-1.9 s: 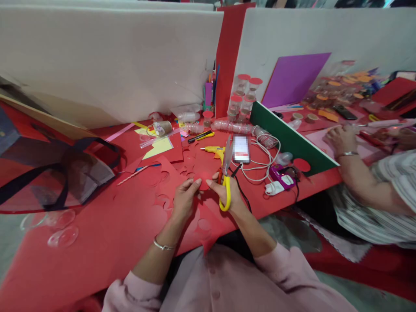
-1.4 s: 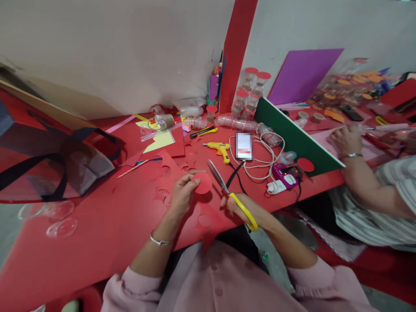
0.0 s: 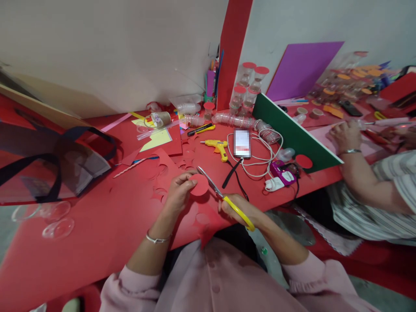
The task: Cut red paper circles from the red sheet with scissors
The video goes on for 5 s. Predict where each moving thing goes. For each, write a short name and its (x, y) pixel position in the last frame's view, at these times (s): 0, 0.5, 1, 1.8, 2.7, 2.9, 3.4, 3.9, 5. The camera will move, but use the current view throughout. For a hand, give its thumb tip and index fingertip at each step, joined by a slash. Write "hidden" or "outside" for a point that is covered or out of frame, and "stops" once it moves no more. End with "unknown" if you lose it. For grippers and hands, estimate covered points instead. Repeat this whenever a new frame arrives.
yellow-handled scissors: (224, 198) (223, 198) (226, 198) (226, 198) (226, 198) (227, 195) (231, 178) (233, 169) (226, 174)
red paper circle: (198, 185) (199, 186) (200, 190) (200, 192) (200, 191) (200, 189) (202, 182) (206, 186) (202, 177)
left hand: (197, 182)/(192, 185) (197, 182)/(192, 185) (200, 186)/(195, 192) (201, 188)/(195, 192) (201, 187)/(196, 192) (199, 186)/(195, 189) (199, 178)/(195, 182) (211, 189)/(209, 192) unknown
right hand: (219, 204)/(226, 214) (220, 203)/(226, 215) (223, 204)/(226, 213) (223, 205)/(232, 212) (222, 205)/(235, 210) (223, 201)/(229, 212) (208, 188)/(214, 186) (211, 176)/(216, 174) (213, 181)/(220, 182)

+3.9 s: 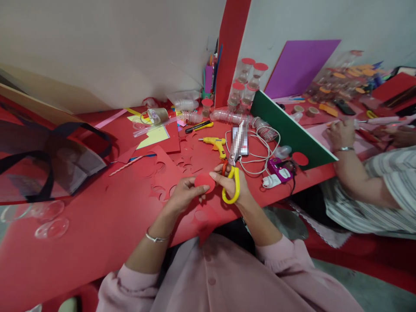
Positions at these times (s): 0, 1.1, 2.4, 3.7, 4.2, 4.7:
yellow-handled scissors: (232, 166) (224, 172) (200, 195) (254, 162) (232, 194) (218, 214)
red paper circle: (205, 184) (201, 175) (201, 175) hidden hidden hidden
red paper sheet with cut-outs: (192, 205) (192, 205) (189, 215) (250, 291) (280, 263) (246, 234)
right hand: (210, 173)/(215, 172) (211, 179)/(219, 179) (203, 202)/(203, 199) (244, 185)/(243, 173) unknown

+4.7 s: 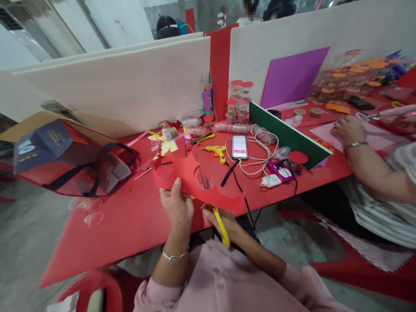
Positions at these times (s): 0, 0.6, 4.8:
yellow-handled scissors: (213, 206) (216, 207) (219, 198)
red paper sheet with cut-outs: (192, 180) (197, 187) (204, 187)
left hand: (180, 177)/(172, 175) (190, 184)/(183, 187) (203, 184)/(199, 181)
right hand: (203, 212)/(204, 216) (203, 213)/(200, 214) (203, 202)/(199, 197)

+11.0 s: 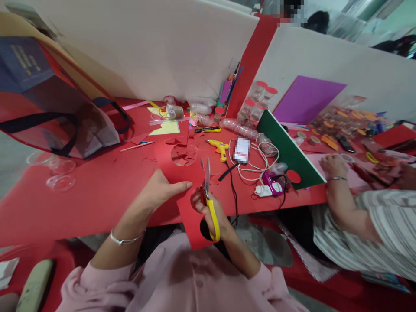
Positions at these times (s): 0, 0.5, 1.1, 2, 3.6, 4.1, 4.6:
yellow-handled scissors: (208, 198) (207, 198) (206, 200) (205, 200) (197, 195) (191, 197) (195, 193)
red paper sheet with cut-outs: (183, 189) (181, 189) (175, 190) (170, 190) hidden (154, 183) (158, 181)
left hand: (192, 182)/(189, 168) (191, 182)/(188, 172) (188, 184)/(186, 175) (182, 185)/(183, 173) unknown
right hand: (196, 207)/(196, 203) (197, 207)/(196, 205) (198, 209)/(197, 209) (197, 208)/(198, 211) (186, 206)/(189, 211) (179, 206)/(182, 210) (183, 204)/(183, 204)

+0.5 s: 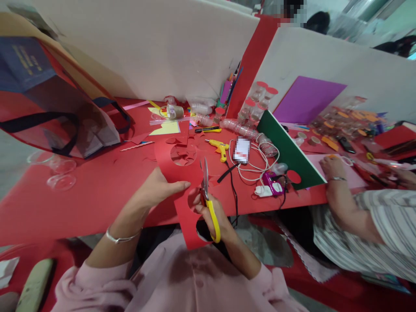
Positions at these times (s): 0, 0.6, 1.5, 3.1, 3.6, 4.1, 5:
yellow-handled scissors: (207, 198) (206, 200) (205, 200) (197, 195) (191, 196) (195, 192) (193, 193)
red paper sheet with cut-outs: (181, 189) (175, 189) (170, 190) hidden (154, 183) (158, 181) (159, 183)
left hand: (192, 182)/(188, 171) (188, 184)/(186, 175) (182, 184)/(183, 173) unknown
right hand: (197, 207)/(196, 205) (198, 208)/(198, 209) (197, 208)/(198, 211) (186, 206)/(189, 211) (179, 206)/(182, 209) (183, 203)/(183, 204) (183, 203)/(187, 201)

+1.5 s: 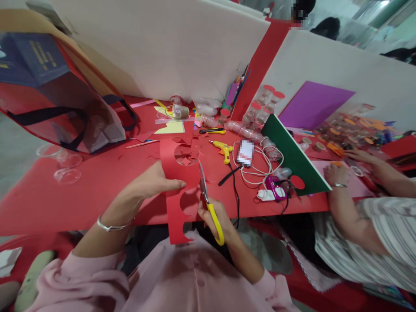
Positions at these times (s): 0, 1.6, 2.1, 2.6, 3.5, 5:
yellow-handled scissors: (207, 201) (201, 196) (195, 197) (198, 193) (196, 194) (200, 195)
red paper sheet with cut-outs: (175, 189) hidden (159, 181) (163, 179) (163, 182) (165, 185)
right hand: (199, 209)/(201, 211) (189, 205)/(192, 211) (182, 206)/(185, 209) (186, 203)/(186, 204) (185, 202)/(190, 200) (189, 203)/(189, 202)

